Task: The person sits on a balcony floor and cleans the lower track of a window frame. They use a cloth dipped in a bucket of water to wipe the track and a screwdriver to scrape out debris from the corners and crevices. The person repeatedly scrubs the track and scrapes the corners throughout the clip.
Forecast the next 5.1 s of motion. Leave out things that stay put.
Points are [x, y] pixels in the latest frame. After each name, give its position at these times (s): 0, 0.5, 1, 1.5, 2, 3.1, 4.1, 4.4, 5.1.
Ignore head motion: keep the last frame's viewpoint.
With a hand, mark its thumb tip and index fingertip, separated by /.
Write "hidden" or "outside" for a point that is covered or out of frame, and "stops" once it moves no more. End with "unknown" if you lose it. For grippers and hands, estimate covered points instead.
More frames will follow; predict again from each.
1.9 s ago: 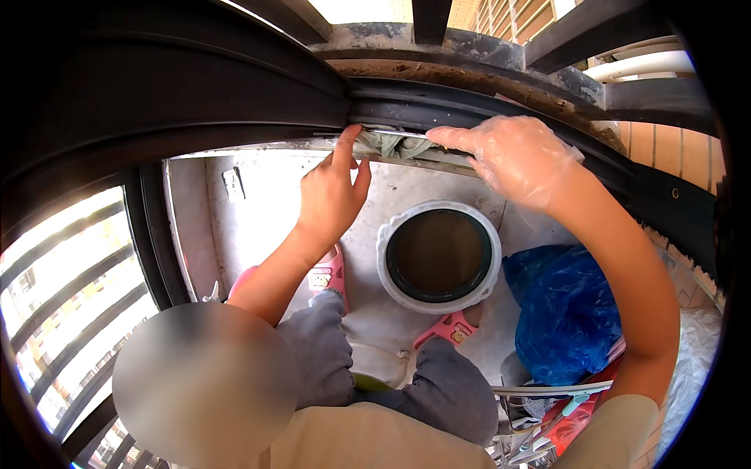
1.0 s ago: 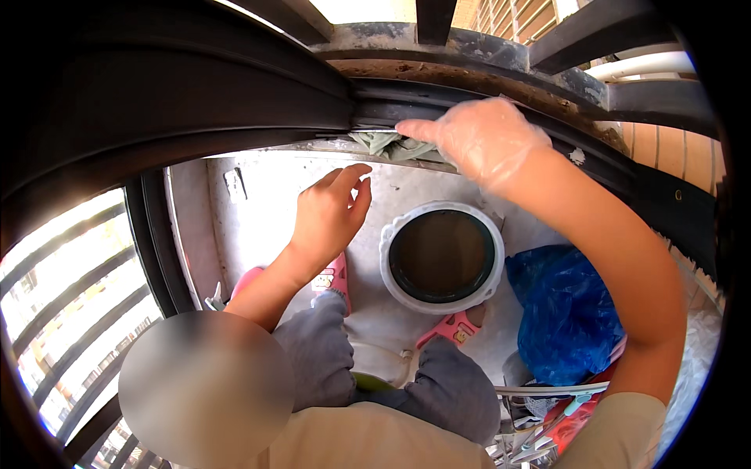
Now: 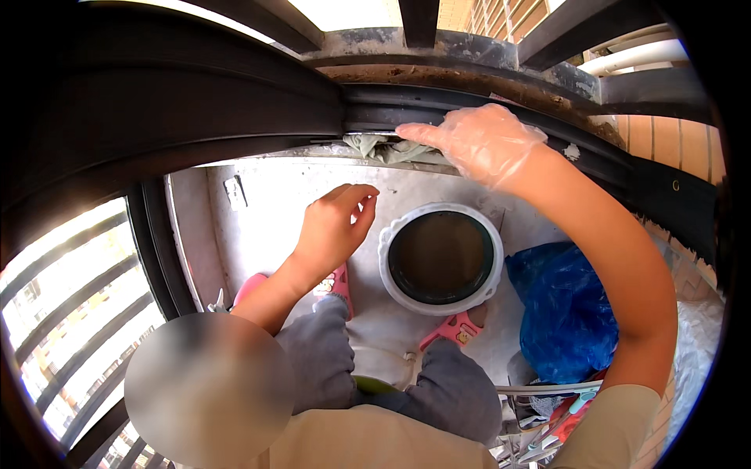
grey-green cloth: [390, 148] [387, 149] [431, 150] [427, 152] [501, 158] [501, 153] [477, 129] [475, 122] [472, 117]
black and yellow screwdriver: [406, 134] [401, 139] [474, 149] [459, 149] [525, 174] [572, 192] [546, 266] [518, 291] [526, 230]
left hand: [370, 203]/[374, 193] [371, 198]/[374, 191] [370, 200]/[372, 192] [404, 178]/[409, 147] [472, 191]/[480, 156] [473, 159]/[472, 141] [470, 151]/[461, 135] [470, 140]/[459, 127] [467, 135]/[463, 127]
right hand: [462, 145]/[411, 132] [462, 152]/[406, 132] [538, 175]/[488, 148] [518, 180]/[464, 141] [568, 210]/[528, 164] [602, 219]/[582, 187] [556, 305]/[562, 265] [520, 335]/[532, 297] [523, 285]/[542, 248]

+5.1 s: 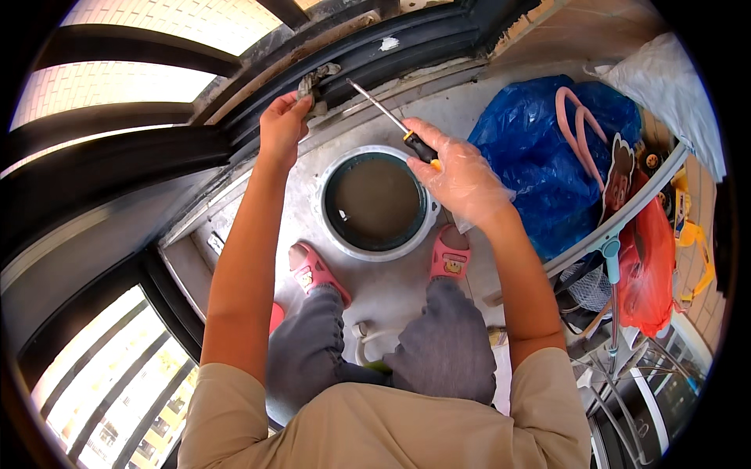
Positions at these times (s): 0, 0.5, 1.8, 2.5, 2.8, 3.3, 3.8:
grey-green cloth: [313, 84] [314, 129] [366, 200] [362, 206] [368, 198] [370, 216] [358, 215]
black and yellow screwdriver: [402, 128] [443, 176] [509, 302] [492, 287] [497, 319] hidden hidden
left hand: [309, 98]/[308, 95] [314, 145]/[314, 131] [362, 206]/[362, 199] [324, 245]/[329, 236] [362, 211]/[367, 202] [373, 216]/[377, 213] [340, 206]/[343, 190]
right hand: [414, 167]/[411, 128] [444, 212]/[447, 170] [502, 323]/[509, 317] [485, 303]/[488, 302] [550, 324]/[551, 314] [391, 226]/[375, 193] [370, 225]/[357, 191]

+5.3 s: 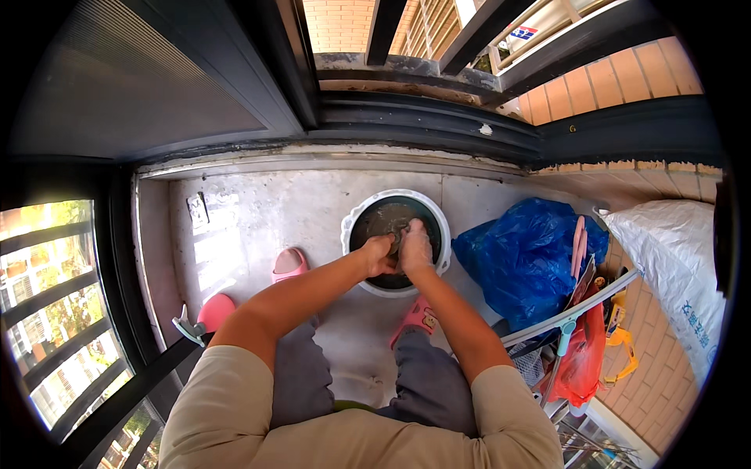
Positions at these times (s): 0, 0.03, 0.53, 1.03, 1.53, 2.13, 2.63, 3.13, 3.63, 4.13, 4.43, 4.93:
grey-green cloth: [397, 240] [395, 243] [382, 242] [389, 244] [404, 239] [427, 259] [402, 239] [402, 227] [416, 196] [352, 108] [366, 116] [368, 116]
left hand: [390, 235]/[395, 239] [391, 237]/[394, 244] [390, 231]/[401, 236] [385, 253]/[394, 231] [403, 242]/[397, 229] [437, 259]/[416, 256] [398, 229]/[389, 245] [403, 217]/[397, 220] [389, 218]/[383, 206] [310, 160]/[315, 135] [306, 163]/[310, 137] [305, 161]/[309, 141]
right hand: [401, 233]/[409, 226] [402, 233]/[410, 225] [384, 246]/[389, 241] [393, 253]/[394, 239] [412, 234]/[404, 228] [413, 276]/[416, 283] [392, 245]/[396, 245] [404, 231]/[405, 219] [430, 172]/[425, 168] [338, 121]/[335, 116] [336, 114]/[337, 116] [339, 111]/[337, 112]

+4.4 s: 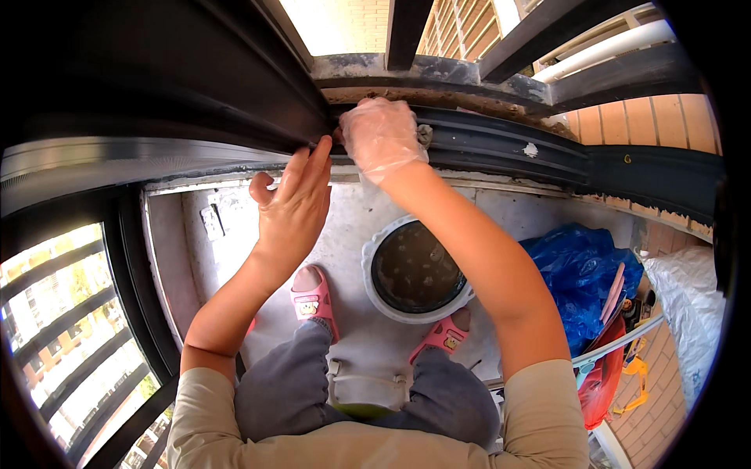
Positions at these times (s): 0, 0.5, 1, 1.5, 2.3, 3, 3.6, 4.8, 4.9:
grey-green cloth: [387, 134] [390, 134] [377, 141] [396, 134] [506, 155] [509, 158] [540, 107] [474, 160] [472, 156]
left hand: [318, 190]/[320, 162] [316, 188]/[320, 167] [313, 189]/[318, 170] [312, 188]/[314, 174] [314, 184]/[314, 173] [318, 184]/[317, 167] [335, 207]/[336, 203] [416, 149]/[414, 143] [415, 146]/[416, 135]
right hand: [352, 127]/[354, 130] [356, 125]/[354, 124] [349, 130]/[365, 122] [359, 122]/[358, 120] [497, 140]/[520, 141] [511, 144]/[521, 144] [567, 90]/[568, 98] [519, 164]/[531, 155] [512, 164]/[521, 151]

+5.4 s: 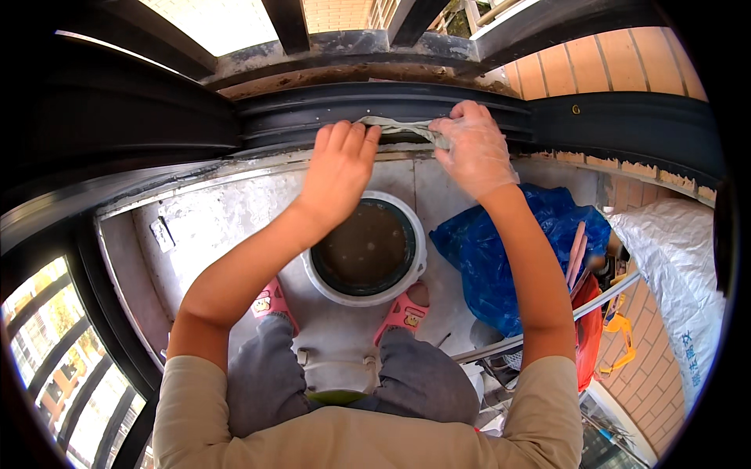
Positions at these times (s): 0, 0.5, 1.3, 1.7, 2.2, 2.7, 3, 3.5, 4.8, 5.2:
grey-green cloth: [401, 128] [411, 127] [400, 128] [401, 128] [436, 128] [419, 129] [409, 127] [411, 127] [377, 115] [381, 113]
left hand: [359, 155]/[375, 129] [373, 157]/[383, 127] [361, 174]/[378, 152] [378, 171]/[385, 136] [374, 167]/[388, 128] [362, 161]/[368, 128] [370, 170]/[375, 136] [363, 156]/[376, 124] [346, 117]/[339, 122] [363, 111]/[362, 126]
right hand: [443, 147]/[437, 129] [469, 147]/[455, 131] [451, 158]/[435, 130] [446, 152]/[430, 126] [509, 143]/[496, 122] [487, 149]/[479, 130] [438, 151]/[436, 135] [433, 135]/[436, 123] [417, 142]/[415, 138] [403, 144]/[405, 137]

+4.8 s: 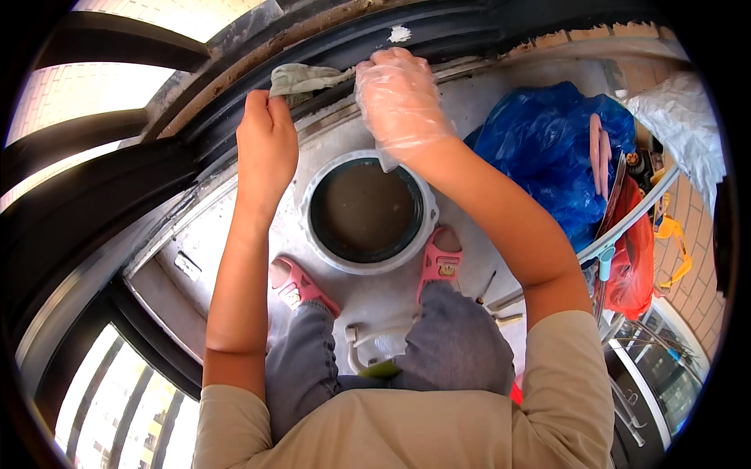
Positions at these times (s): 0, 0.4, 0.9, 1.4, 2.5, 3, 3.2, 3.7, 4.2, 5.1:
grey-green cloth: [306, 80] [310, 76] [293, 74] [296, 72] [310, 88] [316, 94] [309, 101] [323, 93] [323, 93] [313, 100]
black and yellow screwdriver: [483, 292] [483, 292] [483, 292] [483, 292] [483, 292] [483, 292] [483, 292] [483, 292] [483, 292] [481, 184]
left hand: [275, 98]/[277, 104] [289, 84]/[297, 97] [297, 74]/[304, 87] [291, 86]/[297, 82] [291, 232]/[299, 224] [298, 229]/[308, 224] [298, 230]/[309, 225] [314, 233]/[318, 223] [275, 289]/[281, 279] [285, 128]/[280, 123]
right hand: [363, 87]/[360, 84] [350, 96]/[349, 87] [305, 98]/[305, 95] [327, 85]/[326, 82] [312, 71]/[294, 70] [316, 91]/[298, 85] [303, 94]/[294, 92] [430, 205]/[411, 181] [471, 315]/[475, 311] [494, 275]/[496, 229]

